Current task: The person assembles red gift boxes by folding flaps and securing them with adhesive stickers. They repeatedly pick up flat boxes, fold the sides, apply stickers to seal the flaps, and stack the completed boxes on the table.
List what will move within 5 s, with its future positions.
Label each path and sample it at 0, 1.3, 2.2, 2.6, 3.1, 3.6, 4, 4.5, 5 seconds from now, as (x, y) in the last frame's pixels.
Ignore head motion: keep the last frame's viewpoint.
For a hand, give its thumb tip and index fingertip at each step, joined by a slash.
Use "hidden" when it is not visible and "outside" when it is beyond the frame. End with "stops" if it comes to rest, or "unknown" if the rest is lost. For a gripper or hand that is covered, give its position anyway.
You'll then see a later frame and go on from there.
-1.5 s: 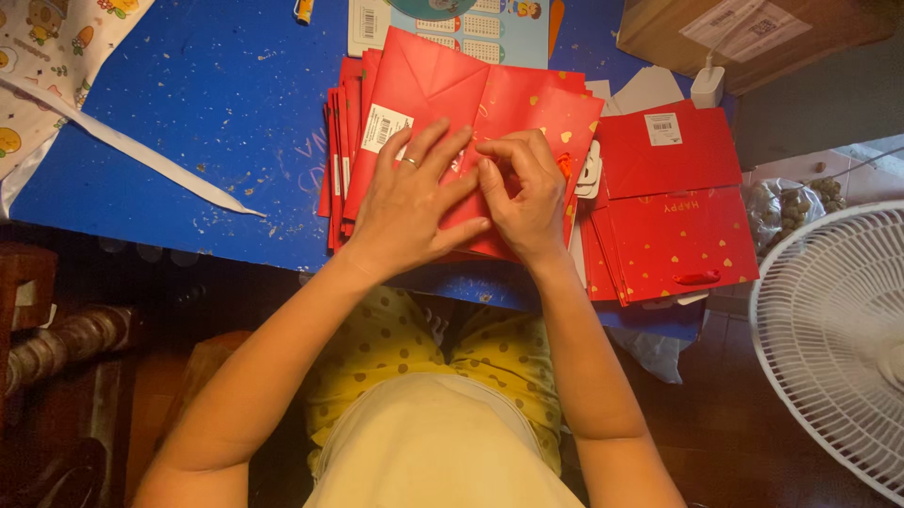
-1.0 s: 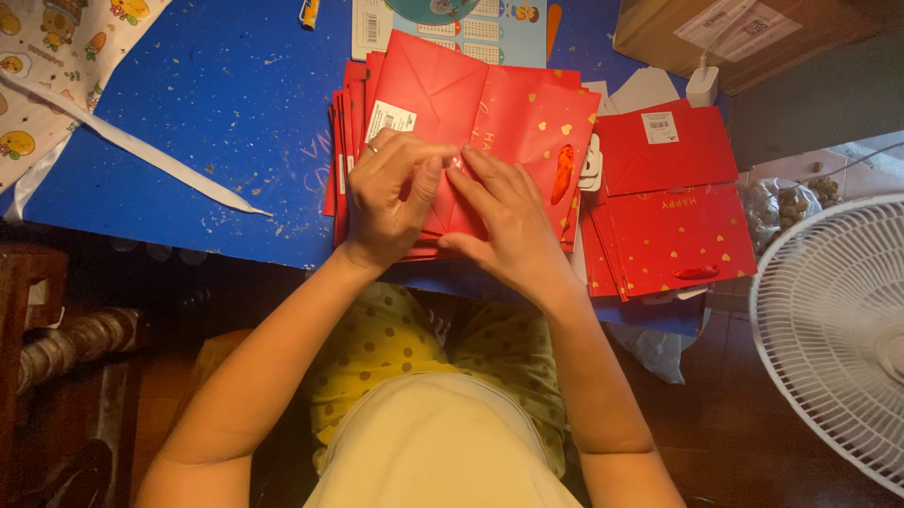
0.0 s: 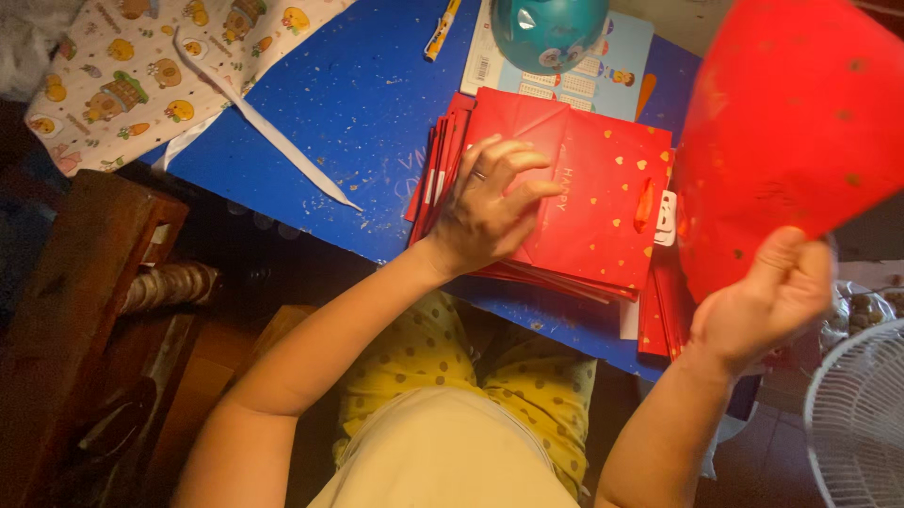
red gift bag with gold hearts and red ribbon: (791, 134) (741, 262) stops
left hand: (535, 204)/(553, 187) (525, 189)/(530, 186) (541, 214)/(531, 157) (541, 217)/(532, 163) (542, 216)/(535, 167) (541, 222)/(535, 164) (546, 227)/(554, 173) (547, 235)/(559, 170) (547, 237)/(553, 182)
right hand: (790, 218)/(763, 264) (446, 314)/(436, 299) (571, 170)/(571, 165) (557, 187)/(560, 176) (551, 194)/(555, 182) (551, 211)/(548, 187) (586, 215)/(570, 200) (602, 209)/(588, 192) (557, 228)/(573, 191)

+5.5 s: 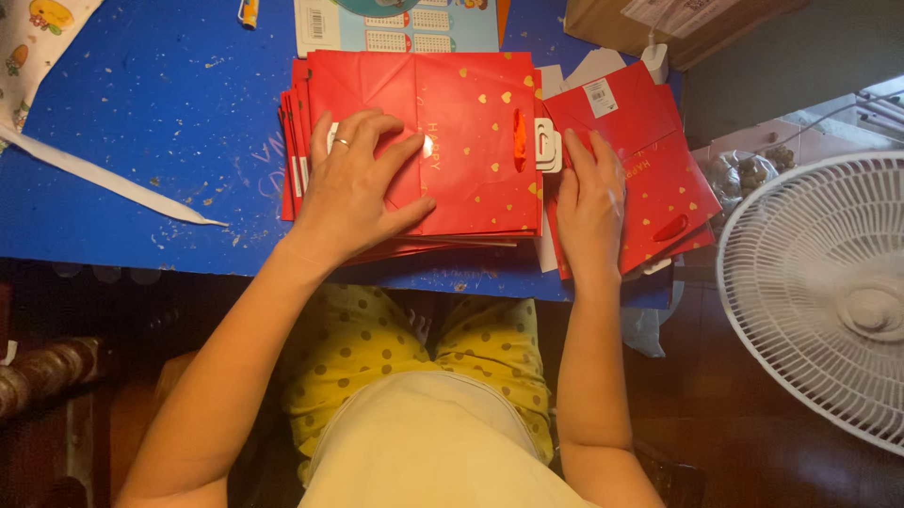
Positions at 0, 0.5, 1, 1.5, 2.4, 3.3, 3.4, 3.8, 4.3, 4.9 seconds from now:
red gift bag with gold hearts and red ribbon: (422, 144) (422, 144) (422, 144) (419, 150) (686, 103) (625, 157) stops
left hand: (426, 208)/(414, 142) (431, 206)/(408, 117) (409, 172)/(394, 112) (373, 137)/(376, 101) (425, 181)/(425, 156) (392, 169)/(384, 111) (391, 167)/(392, 121) (389, 168)/(398, 136) (388, 215)/(396, 204) (385, 301)/(379, 296)
right hand: (570, 174)/(572, 134) (479, 236)/(496, 177) (468, 231)/(471, 182) (457, 237)/(453, 219) (708, 190)/(703, 186) (404, 326)/(401, 313) (414, 315)/(406, 301) (414, 313)/(409, 297) (417, 308)/(407, 298) (422, 317)/(409, 314)

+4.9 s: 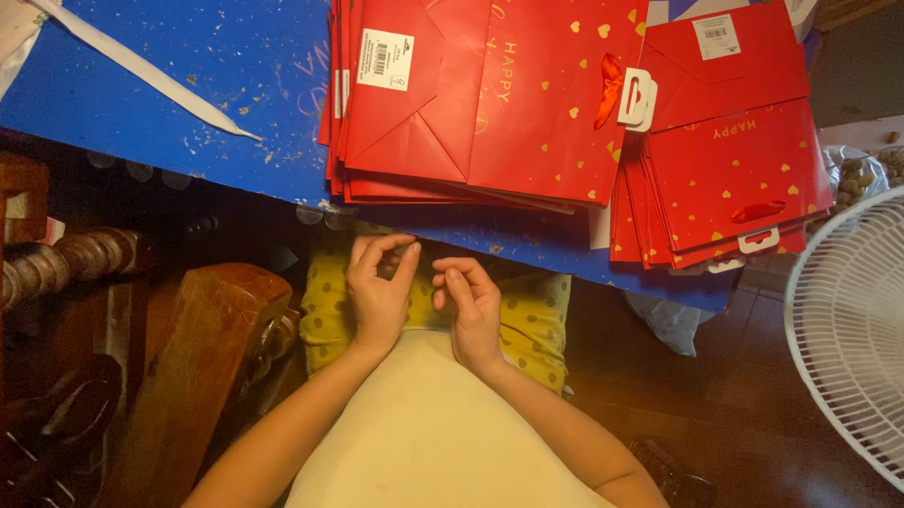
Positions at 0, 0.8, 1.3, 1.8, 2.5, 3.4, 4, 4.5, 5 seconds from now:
left hand: (414, 249)/(409, 242) (417, 247)/(410, 242) (425, 255)/(423, 248) (422, 255)/(423, 249) (418, 253)/(420, 249) (463, 203)/(454, 191) (452, 105)/(449, 47) (446, 110)/(444, 82) (449, 121)/(468, 59)
right hand: (450, 272)/(438, 267) (450, 274)/(441, 254) (440, 269)/(433, 248) (438, 250)/(436, 248) (431, 258)/(432, 262) (497, 188)/(511, 158) (520, 75)/(504, 52) (518, 112)/(490, 77) (516, 112)/(488, 78)

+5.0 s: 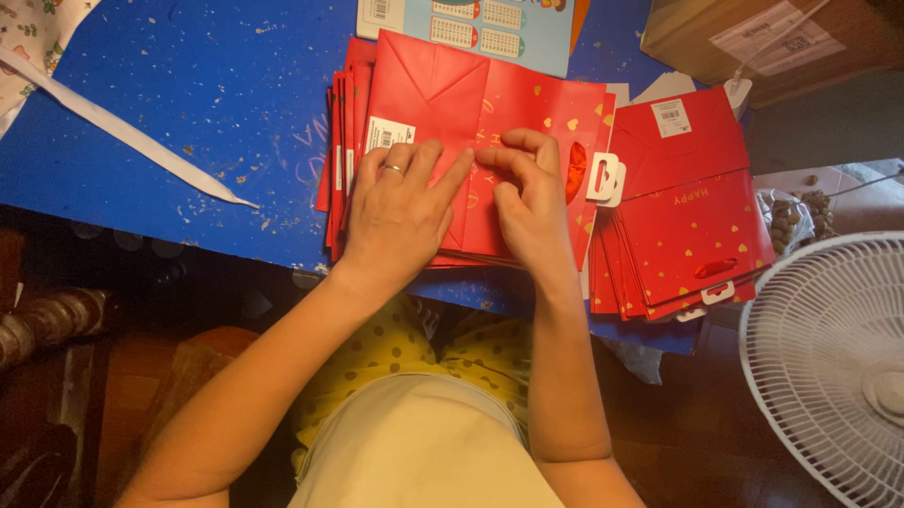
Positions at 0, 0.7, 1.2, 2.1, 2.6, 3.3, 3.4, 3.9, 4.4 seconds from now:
red gift bag with gold hearts and red ribbon: (482, 154) (482, 154) (482, 154) (484, 148) (760, 135) (692, 197) stops
left hand: (448, 198)/(467, 147) (487, 201)/(473, 144) (490, 202)/(484, 156) (448, 132)/(470, 117) (476, 171)/(494, 146) (456, 185)/(468, 162) (452, 186)/(462, 174) (440, 188)/(459, 174) (441, 189)/(458, 148)
right hand: (507, 187)/(481, 157) (513, 200)/(511, 139) (515, 200)/(516, 137) (499, 246)/(515, 195) (784, 240)/(786, 233) (639, 217)/(653, 205) (631, 225)/(634, 216) (342, 301)/(333, 285) (382, 301)/(383, 294)

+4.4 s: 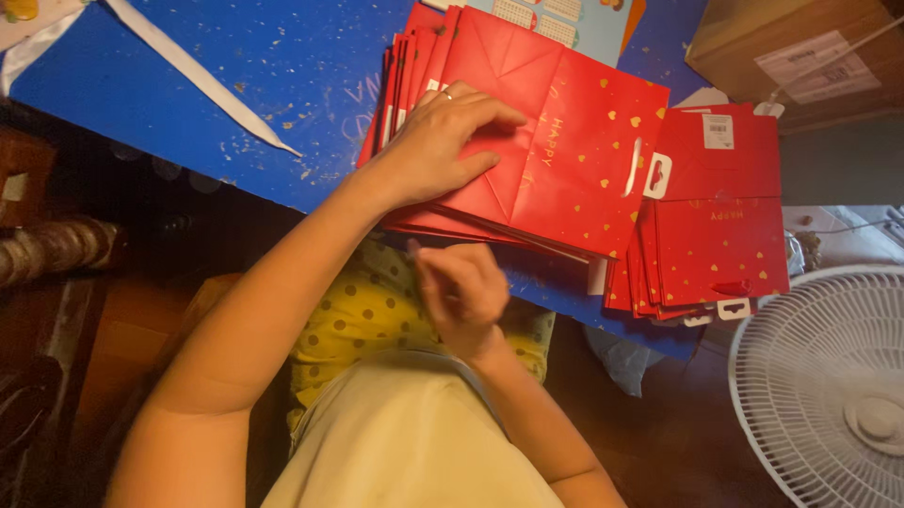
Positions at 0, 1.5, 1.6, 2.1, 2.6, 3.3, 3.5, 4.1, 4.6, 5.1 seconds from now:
red gift bag with gold hearts and white ribbon: (545, 134) (545, 134) (545, 134) (545, 134) (545, 134) (545, 134) (552, 131) (891, 153) (726, 216) (726, 216)
left hand: (493, 160)/(519, 121) (498, 174)/(516, 130) (497, 175)/(515, 129) (498, 173)/(516, 130) (497, 172)/(514, 132) (500, 162)/(535, 116) (462, 108)/(493, 60) (505, 138)/(516, 141) (503, 159)/(512, 158) (475, 146)/(504, 136)
right hand: (424, 261)/(429, 252) (547, 178)/(545, 137) (545, 174)/(539, 131) (545, 176)/(538, 139) (547, 188)/(537, 158) (519, 237)/(543, 187) (524, 230)/(539, 192) (888, 303)/(880, 277) (675, 220)/(681, 212) (359, 261)/(344, 240)

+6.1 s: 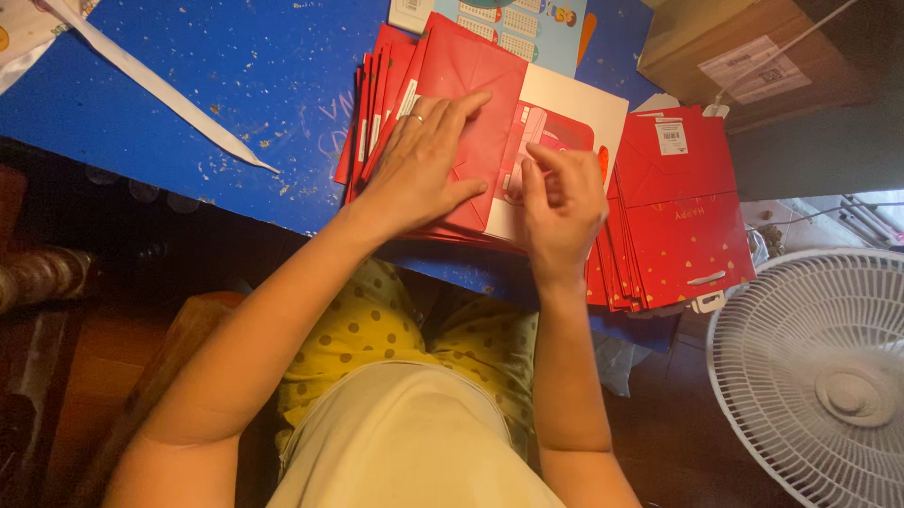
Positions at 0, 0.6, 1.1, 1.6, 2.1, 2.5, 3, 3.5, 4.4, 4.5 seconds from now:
red and white gift bag with pink picture: (508, 137) (508, 137) (508, 137) (508, 137) (508, 137) (508, 137) (508, 137) (514, 135) (538, 136) (553, 133)
left hand: (479, 186)/(481, 96) (481, 196)/(492, 111) (480, 196)/(489, 119) (480, 198)/(491, 125) (483, 197)/(490, 141) (480, 200)/(489, 149) (484, 191)/(485, 157) (412, 77)/(423, 52) (457, 102)/(454, 69) (469, 117)/(463, 89)
right hand: (526, 162)/(533, 152) (507, 152)/(509, 141) (500, 169)/(500, 150) (512, 179)/(500, 153) (517, 183)/(509, 152) (514, 197)/(507, 178) (489, 245)/(515, 186) (504, 233)/(518, 198) (584, 222)/(584, 204) (615, 219)/(617, 205)

